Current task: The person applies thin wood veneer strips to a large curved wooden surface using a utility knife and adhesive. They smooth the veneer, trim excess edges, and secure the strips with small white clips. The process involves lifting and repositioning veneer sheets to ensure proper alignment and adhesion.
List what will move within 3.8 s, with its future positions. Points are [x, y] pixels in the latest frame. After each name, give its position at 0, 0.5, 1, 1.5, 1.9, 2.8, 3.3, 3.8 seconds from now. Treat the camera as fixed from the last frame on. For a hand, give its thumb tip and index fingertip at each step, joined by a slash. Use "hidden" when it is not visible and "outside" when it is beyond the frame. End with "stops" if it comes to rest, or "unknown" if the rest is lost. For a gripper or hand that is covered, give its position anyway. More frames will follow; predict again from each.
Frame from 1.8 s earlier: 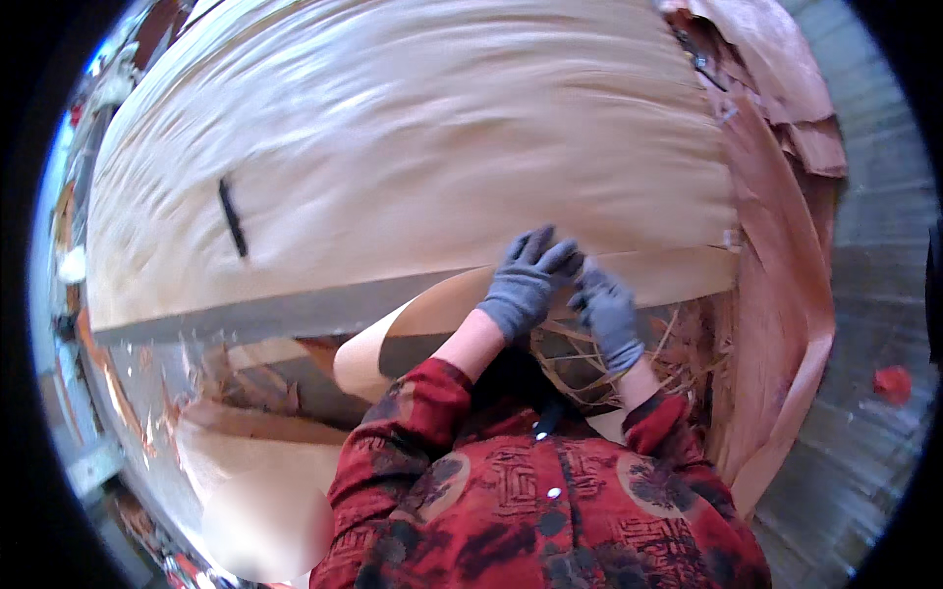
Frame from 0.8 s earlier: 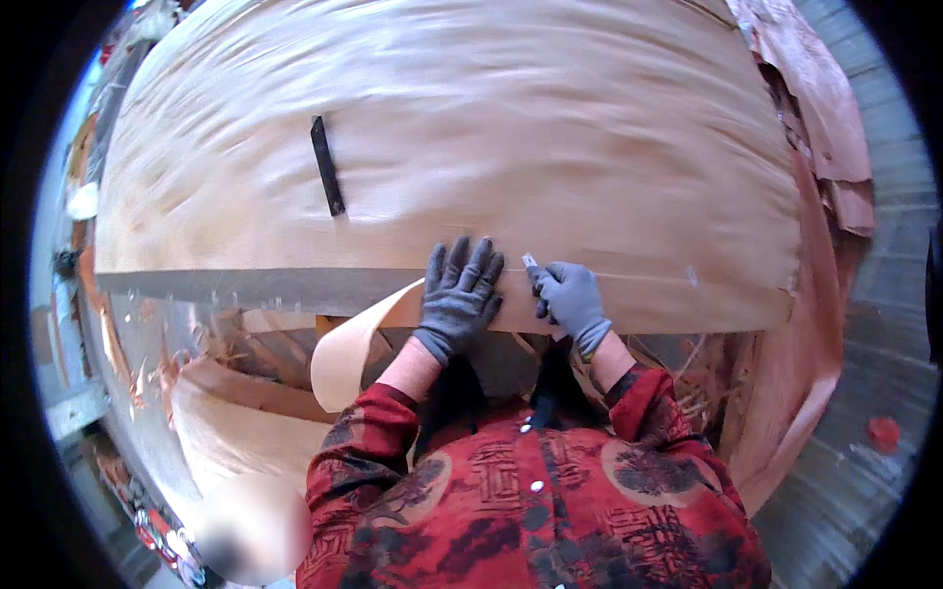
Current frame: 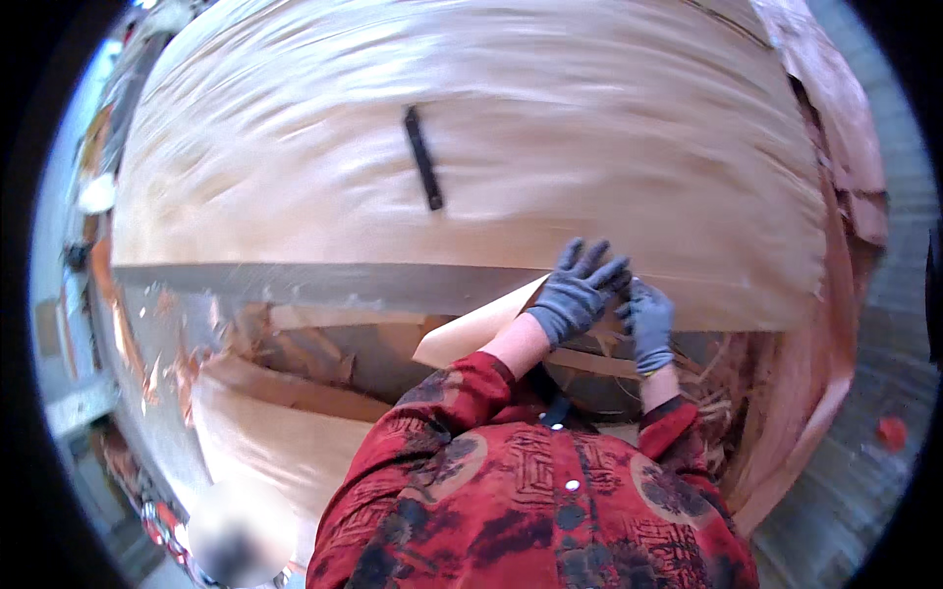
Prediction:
long wood veneer strip: [516, 306] [379, 298] [357, 292] [348, 292] [360, 286] [291, 288] [267, 290] [265, 290]
white tape strip: [635, 281] [633, 281] [436, 263] [425, 263] [393, 263] [331, 265] [285, 260] [283, 262]
left hand: [602, 304]/[620, 278] [393, 282]/[398, 247] [403, 284]/[399, 245] [400, 288]/[397, 250] [411, 292]/[432, 271] [264, 283]/[270, 263] [247, 266]/[252, 238] [247, 266]/[252, 231]
right hand: [637, 282]/[625, 293] [637, 283]/[629, 294] [434, 272]/[433, 282] [423, 267]/[436, 294] [432, 284]/[439, 302] [333, 276]/[329, 283] [286, 269]/[288, 282] [286, 273]/[285, 284]

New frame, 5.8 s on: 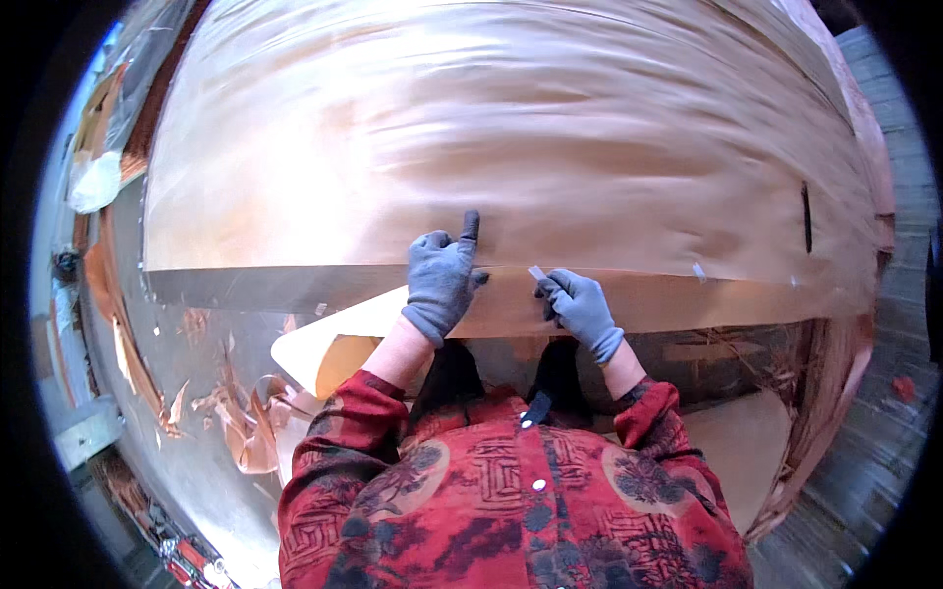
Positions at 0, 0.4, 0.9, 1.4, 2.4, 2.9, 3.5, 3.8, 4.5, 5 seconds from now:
long wood veneer strip: [656, 300] [642, 301] [641, 302] [550, 311] [344, 296] [346, 297] [393, 299] [284, 300] [186, 298] [182, 299]
white tape strip: [538, 274] [540, 272] [505, 292] [463, 316] [306, 283] [289, 260] [281, 281] [277, 294] [158, 260] [159, 274]
left hand: [479, 275]/[474, 207] [502, 275]/[521, 244] [517, 289]/[542, 270] [330, 296]/[337, 269] [253, 268]/[247, 235] [251, 261]/[259, 230] [299, 297]/[304, 265] [225, 278]/[205, 252] [173, 306]/[174, 309] [172, 303]/[162, 308]
right hand: [545, 280]/[546, 297] [534, 267]/[545, 289] [518, 323]/[515, 334] [465, 327]/[455, 331] [306, 288]/[305, 298] [284, 259]/[303, 280] [301, 312]/[308, 318] [276, 303]/[277, 308] [157, 263]/[160, 264] [156, 273]/[165, 265]

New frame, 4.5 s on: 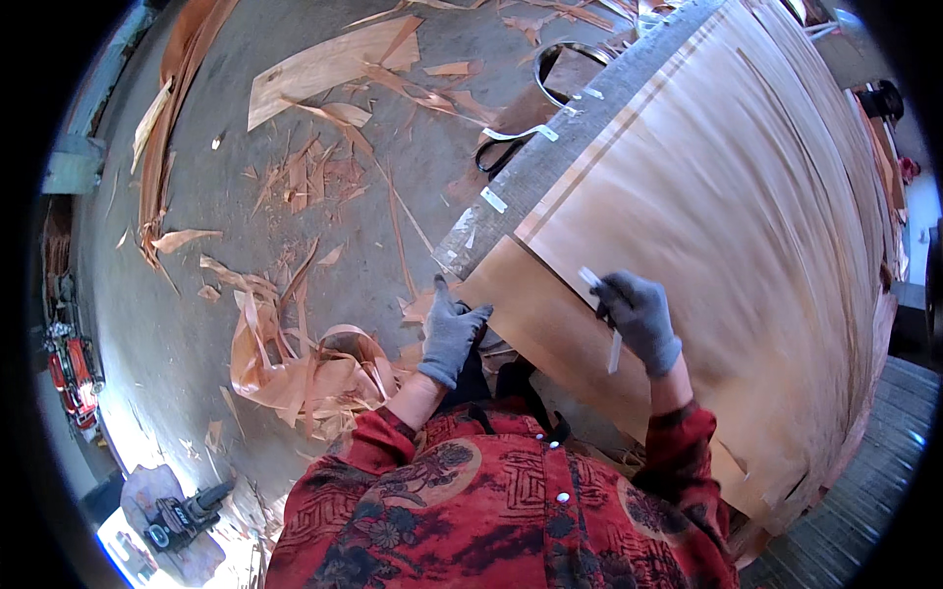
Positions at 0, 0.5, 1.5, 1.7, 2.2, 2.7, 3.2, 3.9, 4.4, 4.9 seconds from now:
long wood veneer strip: [637, 401] [625, 397] [642, 408] [634, 405] [671, 438] stops
white tape strip: [592, 280] [511, 248] [561, 299] hidden hidden hidden hidden [656, 421] [644, 387] [635, 365]
left hand: [486, 305]/[440, 277] [490, 301]/[430, 267] [552, 278]/[531, 234] [565, 293]/[529, 232] [584, 257]/[550, 204] [582, 245]/[599, 213] [635, 288]/[634, 250] [651, 417]/[645, 421] [653, 384]/[645, 385] [644, 349]/[675, 316]
right hand: [600, 291]/[596, 294] [519, 249]/[537, 250] [578, 302]/[588, 301] [578, 294]/[588, 292] [586, 292]/[585, 291] [615, 310]/[610, 306] [732, 418]/[729, 410] [708, 439]/[711, 419] [636, 403]/[633, 395] [636, 375]/[628, 388]

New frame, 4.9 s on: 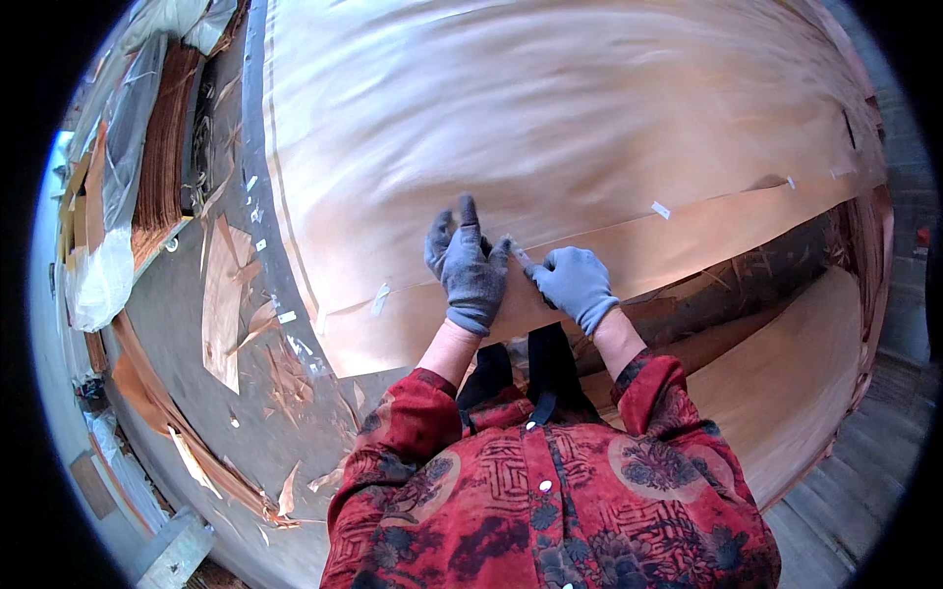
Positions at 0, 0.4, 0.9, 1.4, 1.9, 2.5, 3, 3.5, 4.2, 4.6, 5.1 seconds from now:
white tape strip: [522, 258] [605, 240] [693, 224] [729, 194] [732, 200] [731, 219] [736, 215] [732, 219] [795, 187] [784, 192] hidden
left hand: [502, 243]/[472, 197] [524, 256]/[514, 208] [511, 268]/[494, 213] [497, 246]/[485, 194] [726, 216]/[758, 181] [711, 220]/[730, 203] [719, 218]/[738, 203] [720, 218]/[738, 201] [706, 220]/[721, 211] [747, 195]/[759, 176] [787, 213]/[792, 183]
right hand: [529, 266]/[547, 276] [539, 281]/[546, 283] [691, 232]/[682, 236] [733, 197]/[731, 207] [734, 200]/[731, 208] [741, 212]/[731, 223] [745, 219]/[741, 228] [742, 222]/[738, 229] [796, 185]/[792, 193] [807, 197]/[811, 201] [833, 132]/[840, 130]

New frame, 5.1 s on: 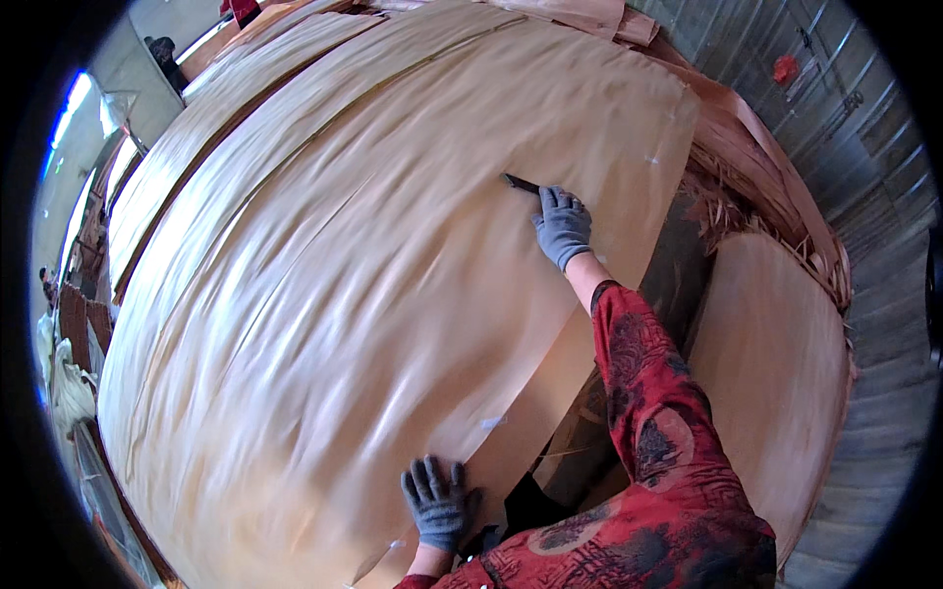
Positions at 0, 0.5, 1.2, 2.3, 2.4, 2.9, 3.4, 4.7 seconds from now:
black utility knife: [533, 188] [443, 229] outside outside outside outside outside outside
long wood veneer strip: [494, 471] [494, 471] [494, 471] outside outside outside outside [391, 561]
left hand: [479, 495]/[458, 464] [488, 493]/[458, 459] outside outside outside outside outside outside
right hand: [538, 214]/[548, 191] [443, 232]/[457, 247] [325, 588]/[331, 585] outside outside outside outside outside

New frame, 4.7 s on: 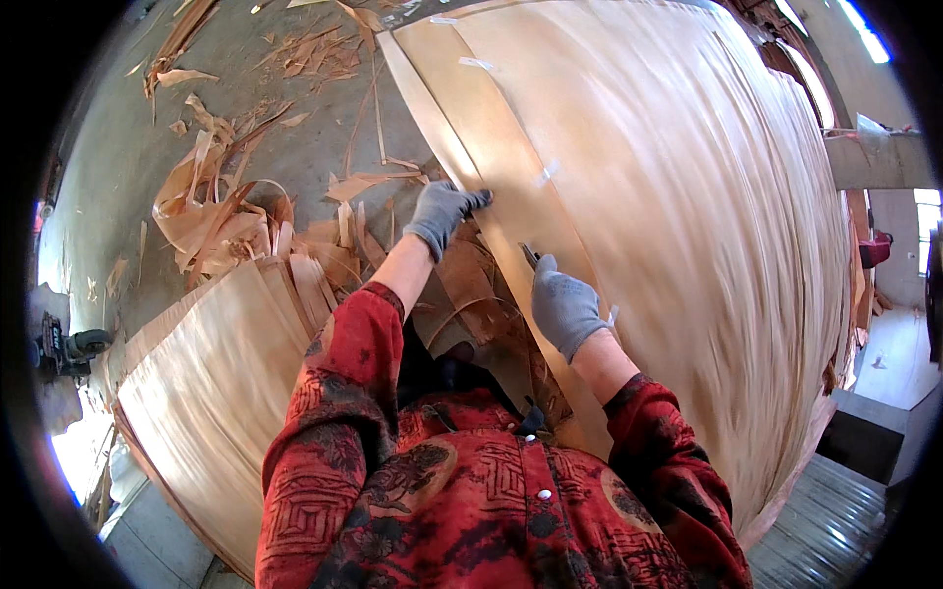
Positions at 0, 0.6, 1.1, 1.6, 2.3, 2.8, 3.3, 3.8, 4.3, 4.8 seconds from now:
black utility knife: [532, 261] [577, 351] [600, 413] [607, 446] [619, 476] [618, 451] [624, 469] stops
long wood veneer strip: [567, 371] [591, 346] [597, 368] [605, 386] [610, 413] [607, 391] [611, 384] [614, 390] [615, 399] [615, 402]
narrow veneer offcut: [449, 155] [480, 221] [525, 293] [556, 371] [572, 423] [566, 419] [576, 397] [585, 430] [590, 444] [588, 445]
left hand: [491, 199]/[476, 197] [521, 271]/[515, 263] [535, 309]/[534, 302] [584, 399]/[576, 396] [580, 422]/[580, 415] [584, 422]/[584, 415] [597, 417]/[593, 411] [616, 467]/[610, 466] [613, 462]/[611, 456] [613, 463]/[613, 459]
right hand: [545, 286]/[552, 279] [584, 371]/[591, 369] [605, 433]/[609, 426] [616, 463]/[619, 457] [620, 486]/[627, 480] [629, 460]/[630, 453] [637, 477]/[641, 472] [638, 485]/[640, 480] stops

